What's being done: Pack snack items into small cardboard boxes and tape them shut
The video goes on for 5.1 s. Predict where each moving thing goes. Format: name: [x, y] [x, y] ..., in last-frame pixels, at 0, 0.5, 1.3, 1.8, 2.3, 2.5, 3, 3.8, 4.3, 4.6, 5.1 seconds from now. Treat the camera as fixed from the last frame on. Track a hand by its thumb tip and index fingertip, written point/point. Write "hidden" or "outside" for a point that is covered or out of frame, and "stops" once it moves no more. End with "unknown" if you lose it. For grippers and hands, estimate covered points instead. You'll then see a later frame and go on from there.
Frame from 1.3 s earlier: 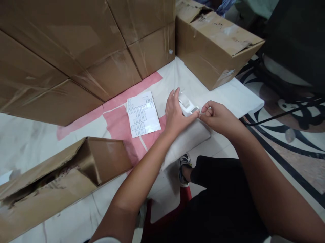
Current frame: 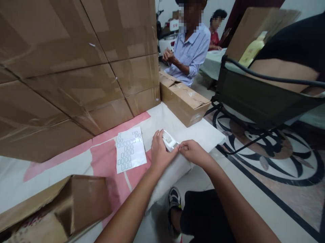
strip of clear tape: hidden hidden hidden hidden hidden hidden hidden hidden [137, 166] outside hidden
left hand: [175, 146]/[163, 130] [175, 145]/[163, 131] [174, 144]/[163, 131] [174, 144]/[164, 131] [173, 145]/[163, 131] [174, 144]/[163, 131] [175, 146]/[163, 131] [176, 147]/[163, 131] [150, 182]/[139, 156] outside unknown
right hand: [180, 150]/[179, 153] [178, 150]/[180, 153] [177, 148]/[180, 151] [177, 148]/[180, 151] [176, 148]/[180, 151] [176, 148]/[180, 151] [177, 149]/[179, 152] [182, 163]/[178, 153] [134, 159]/[140, 135] outside outside

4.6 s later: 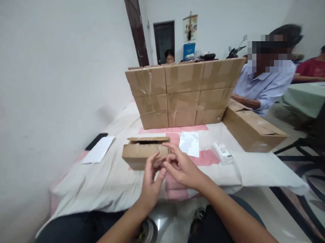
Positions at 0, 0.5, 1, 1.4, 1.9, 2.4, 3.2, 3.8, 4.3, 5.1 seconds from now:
small cardboard box: [142, 154] [142, 154] [152, 151] [150, 150] [145, 149] [127, 155] [127, 155] [127, 155] [143, 153] [145, 153]
strip of clear tape: [161, 162] [112, 142] [129, 146] [130, 144] [132, 144] [111, 146] [112, 147] [115, 140] [114, 150] [127, 147]
left hand: [163, 167]/[158, 154] [115, 138]/[103, 133] [131, 148]/[139, 132] [133, 142]/[137, 129] [131, 141]/[136, 127] [116, 143]/[119, 126] [119, 137]/[117, 123] [116, 130]/[106, 123] [122, 146]/[126, 134] [133, 148]/[138, 132]
right hand: [166, 164]/[161, 146] [150, 150]/[150, 134] [146, 155]/[146, 144] [146, 155]/[146, 143] [136, 151]/[137, 147] [122, 147]/[117, 155] [123, 146]/[124, 149] [132, 144]/[135, 148] [139, 149]/[142, 141] [140, 149]/[140, 142]

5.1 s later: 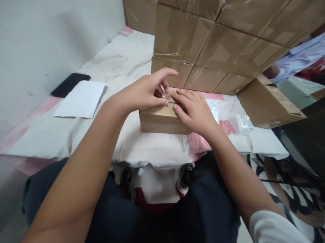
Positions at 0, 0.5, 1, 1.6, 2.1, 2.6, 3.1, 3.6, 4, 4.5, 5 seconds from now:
small cardboard box: [168, 115] [167, 112] [162, 122] stops
white sheet of label stickers: [213, 110] [213, 110] [213, 110] [218, 119] [207, 169] [183, 174] [184, 169] [184, 170] [186, 174] [186, 172] [183, 173]
left hand: [168, 104]/[178, 78] [164, 99]/[164, 78] [156, 68]/[160, 57] [199, 143]/[216, 143] [201, 183]/[195, 182] [180, 179]/[178, 181] [180, 178]/[179, 179] [180, 176]/[177, 184] [179, 180]/[175, 189] [177, 179]/[177, 190] [174, 175]/[177, 180]
right hand: [175, 107]/[170, 97] [175, 107]/[171, 98] [223, 92]/[224, 89] [220, 126]/[217, 123] [207, 177]/[205, 172] [186, 181]/[184, 179] [184, 178]/[182, 180] [184, 176]/[182, 178] [182, 175]/[183, 182] [187, 175]/[187, 181] [186, 171]/[184, 175]

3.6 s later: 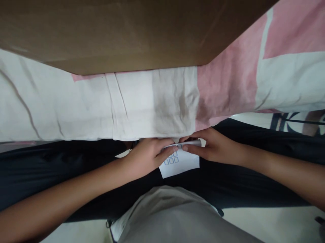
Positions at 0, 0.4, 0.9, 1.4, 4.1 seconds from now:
small cardboard box: [136, 35] [136, 35] [136, 35] [136, 35] outside
white sheet of label stickers: [179, 159] [182, 163] [182, 165] [179, 158] outside
left hand: [178, 148]/[174, 155] [177, 150]/[171, 159] [173, 154]/[173, 163] [169, 146]/[177, 146] unknown
right hand: [183, 152]/[180, 152] [183, 147]/[184, 154] [191, 146]/[189, 151] [190, 138]/[189, 139] [311, 6]/[266, 51]

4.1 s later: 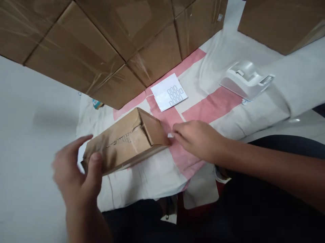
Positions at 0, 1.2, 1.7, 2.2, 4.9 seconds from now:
small cardboard box: [126, 142] [121, 154] [143, 119] hidden outside
teal snack packet: [97, 104] [97, 104] [97, 104] [97, 104] [74, 131]
right hand: [175, 137]/[179, 142] [158, 175]/[147, 116] [187, 169]/[217, 76] unknown

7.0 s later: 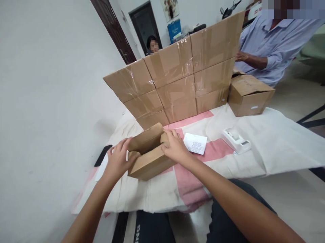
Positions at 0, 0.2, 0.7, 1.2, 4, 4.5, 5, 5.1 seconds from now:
small cardboard box: [150, 153] [154, 155] [149, 158] [149, 158] hidden hidden [155, 160] [155, 162]
left hand: [135, 154]/[131, 140] [138, 159]/[141, 151] [234, 164]/[233, 151] [240, 154]/[232, 129] unknown
right hand: [164, 143]/[164, 133] [189, 129]/[190, 125] [245, 126]/[242, 141] [238, 132]/[242, 139] unknown

